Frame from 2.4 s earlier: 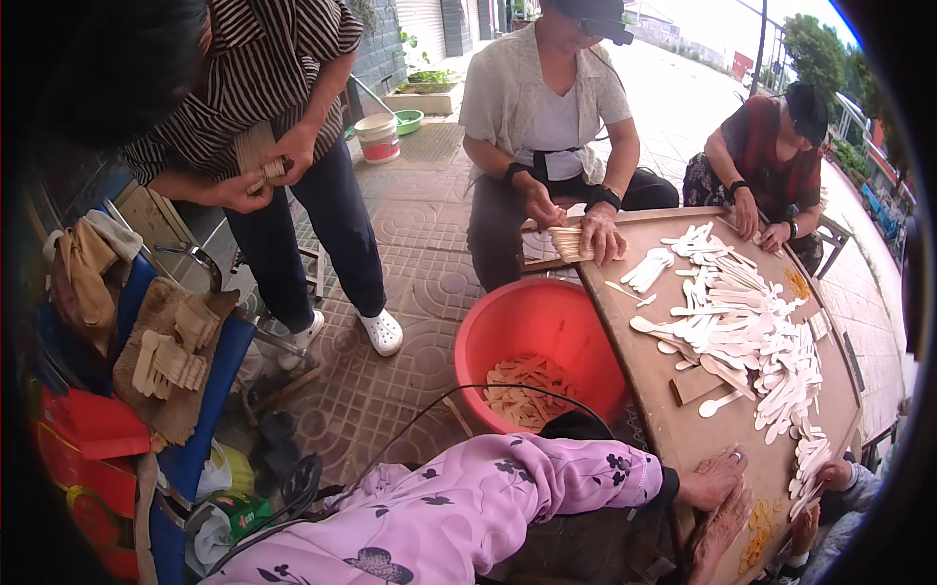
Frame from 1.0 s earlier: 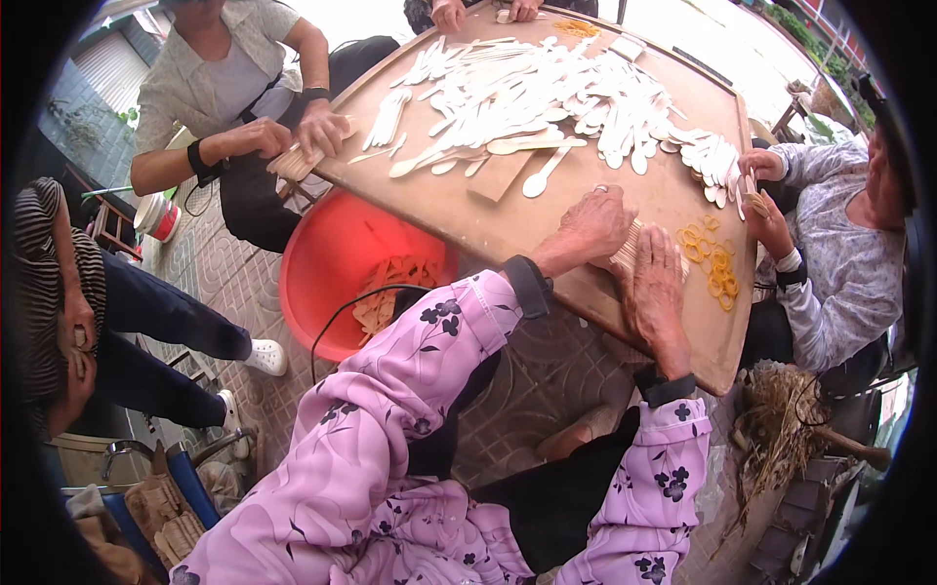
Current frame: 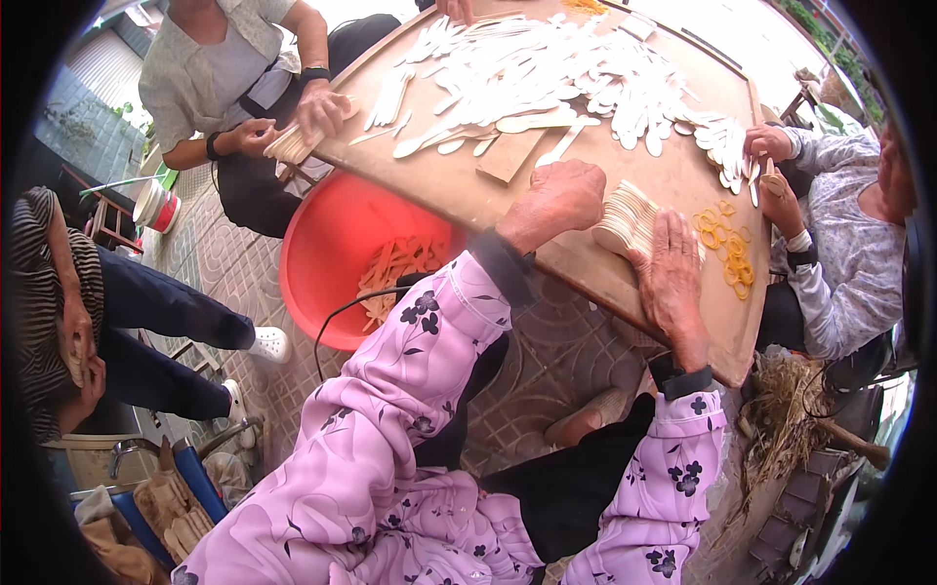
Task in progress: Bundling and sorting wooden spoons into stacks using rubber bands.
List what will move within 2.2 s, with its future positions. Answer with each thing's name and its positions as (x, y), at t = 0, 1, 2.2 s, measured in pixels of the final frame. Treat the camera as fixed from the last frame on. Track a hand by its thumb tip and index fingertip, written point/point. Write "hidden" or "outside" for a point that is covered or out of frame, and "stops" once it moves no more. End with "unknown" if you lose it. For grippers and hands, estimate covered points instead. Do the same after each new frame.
left hand: (587, 203)/(583, 205) (641, 214)/(632, 181) (622, 241)/(649, 199)

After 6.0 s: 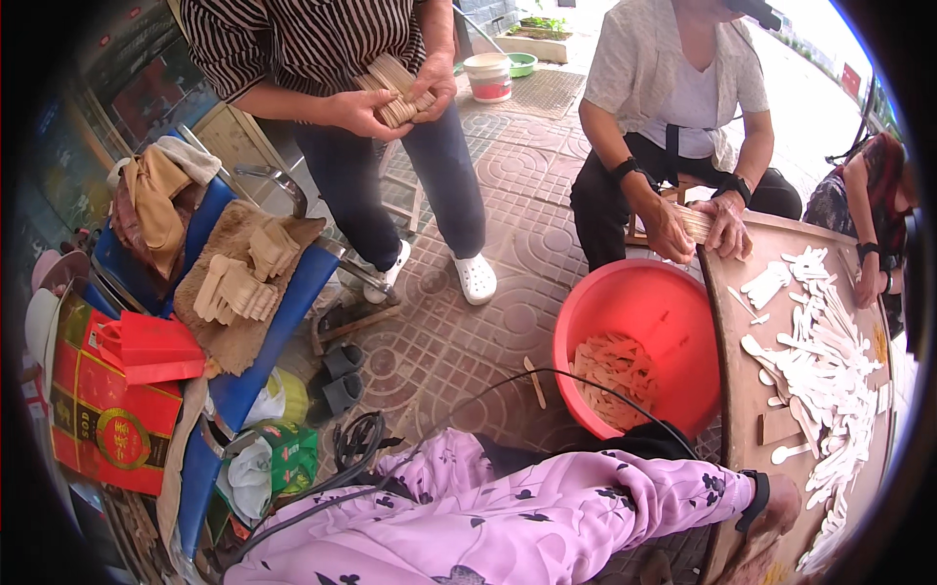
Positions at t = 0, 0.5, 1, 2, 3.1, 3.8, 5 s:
stack of wooden spoons: hidden hidden (750, 544) (755, 538) (749, 557) (755, 535) (763, 528)
left hand: (747, 533)/(776, 531) (751, 537)/(778, 533) (744, 532)/(770, 528) (729, 538)/(780, 510) (780, 559)/(780, 557) (797, 543)/(797, 540) (823, 489)/(823, 498)

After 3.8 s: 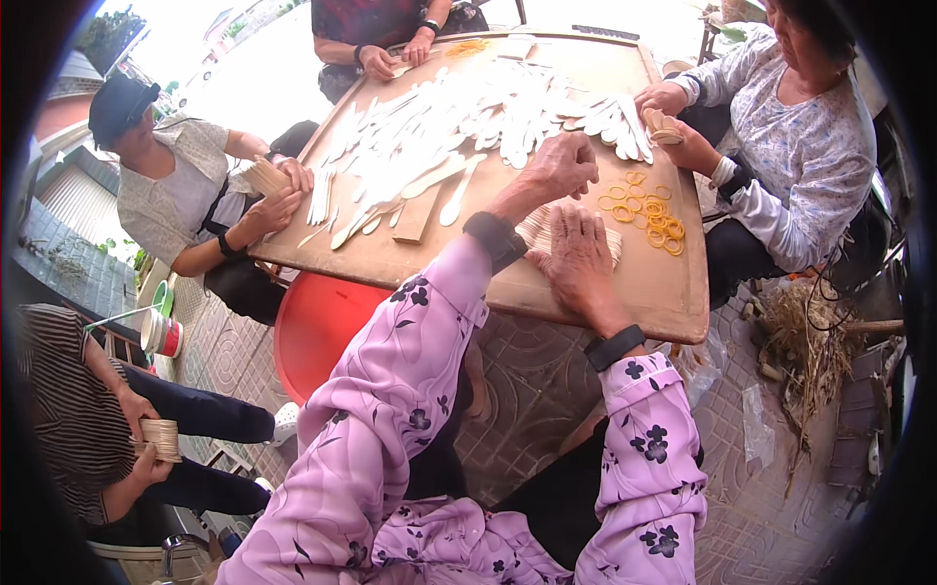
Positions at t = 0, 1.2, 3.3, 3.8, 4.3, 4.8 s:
stack of wooden spoons: (559, 231) (570, 215) hidden hidden (582, 213) (589, 213)
left hand: (591, 170)/(586, 171) (483, 158)/(500, 154) (506, 178)/(524, 169) (507, 178)/(524, 173) (513, 164)/(520, 168) (513, 162)/(520, 169)
right hand: (532, 251)/(557, 210) (582, 233)/(591, 196) unknown

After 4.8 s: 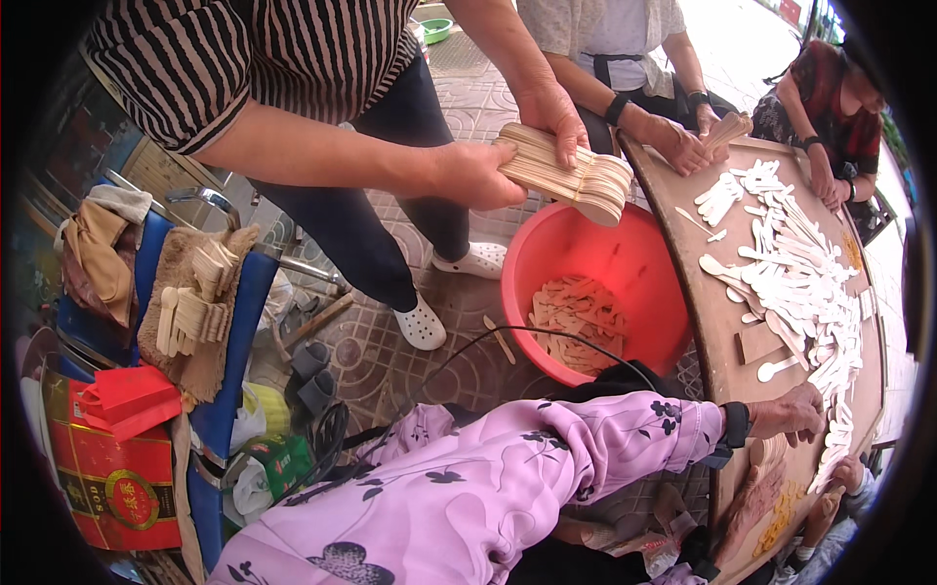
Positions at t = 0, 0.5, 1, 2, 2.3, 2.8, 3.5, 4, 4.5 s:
left hand: (817, 426)/(810, 428) (817, 428)/(807, 435) (814, 428)/(805, 435) (814, 441)/(802, 449) (813, 442)/(802, 449) (813, 443)/(802, 450) (810, 450)/(799, 458) (807, 452)/(796, 460) unknown

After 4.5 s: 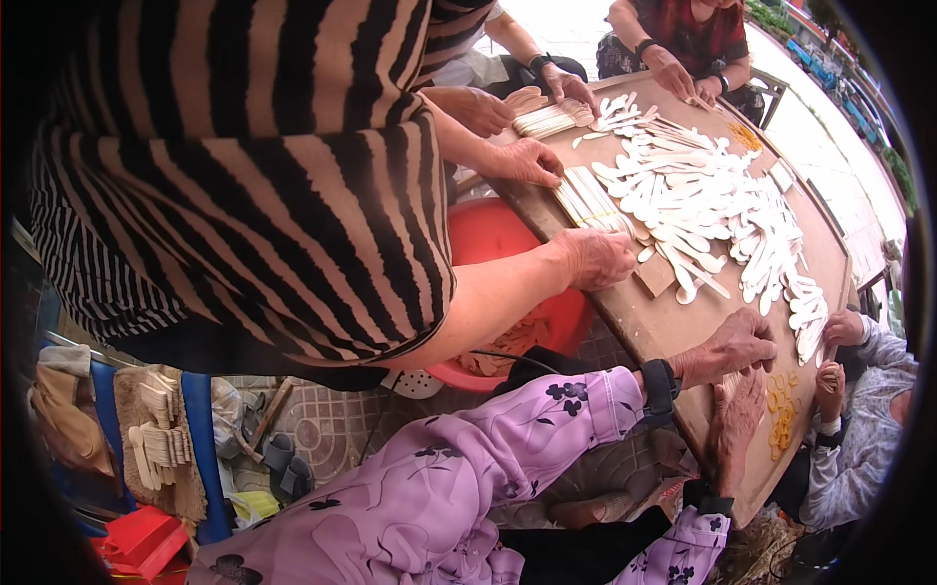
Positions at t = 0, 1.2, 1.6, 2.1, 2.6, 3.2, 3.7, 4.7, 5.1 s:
stack of wooden spoons: (736, 385) (728, 370) (732, 374) (735, 370) (724, 361) (720, 368) (720, 369) (724, 374) (725, 378)

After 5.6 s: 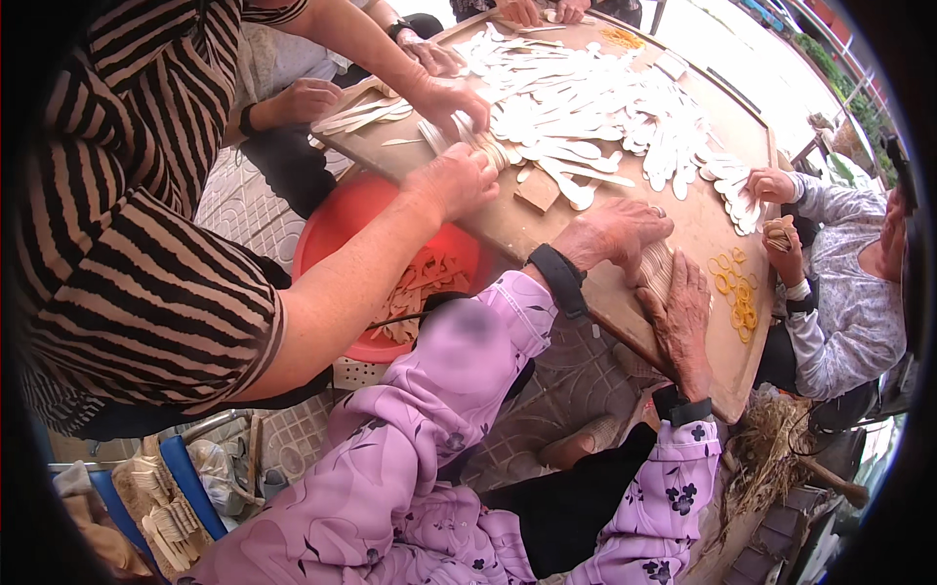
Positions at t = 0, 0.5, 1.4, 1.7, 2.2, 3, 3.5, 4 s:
stack of wooden spoons: (656, 272) (665, 273) (680, 269) (701, 271) (714, 280) (708, 280) stops
left hand: (631, 279)/(652, 240) (647, 283)/(669, 235) (657, 281)/(704, 223) (691, 276)/(705, 204) (715, 268)/(692, 270) (708, 275)/(695, 276) stops
right hand: (644, 293)/(682, 255) (649, 296)/(692, 252) (662, 293)/(702, 256) (678, 297)/(724, 263) (694, 310)/(743, 275) (690, 315)/(737, 280) (685, 312)/(735, 283) (681, 312)/(732, 284)

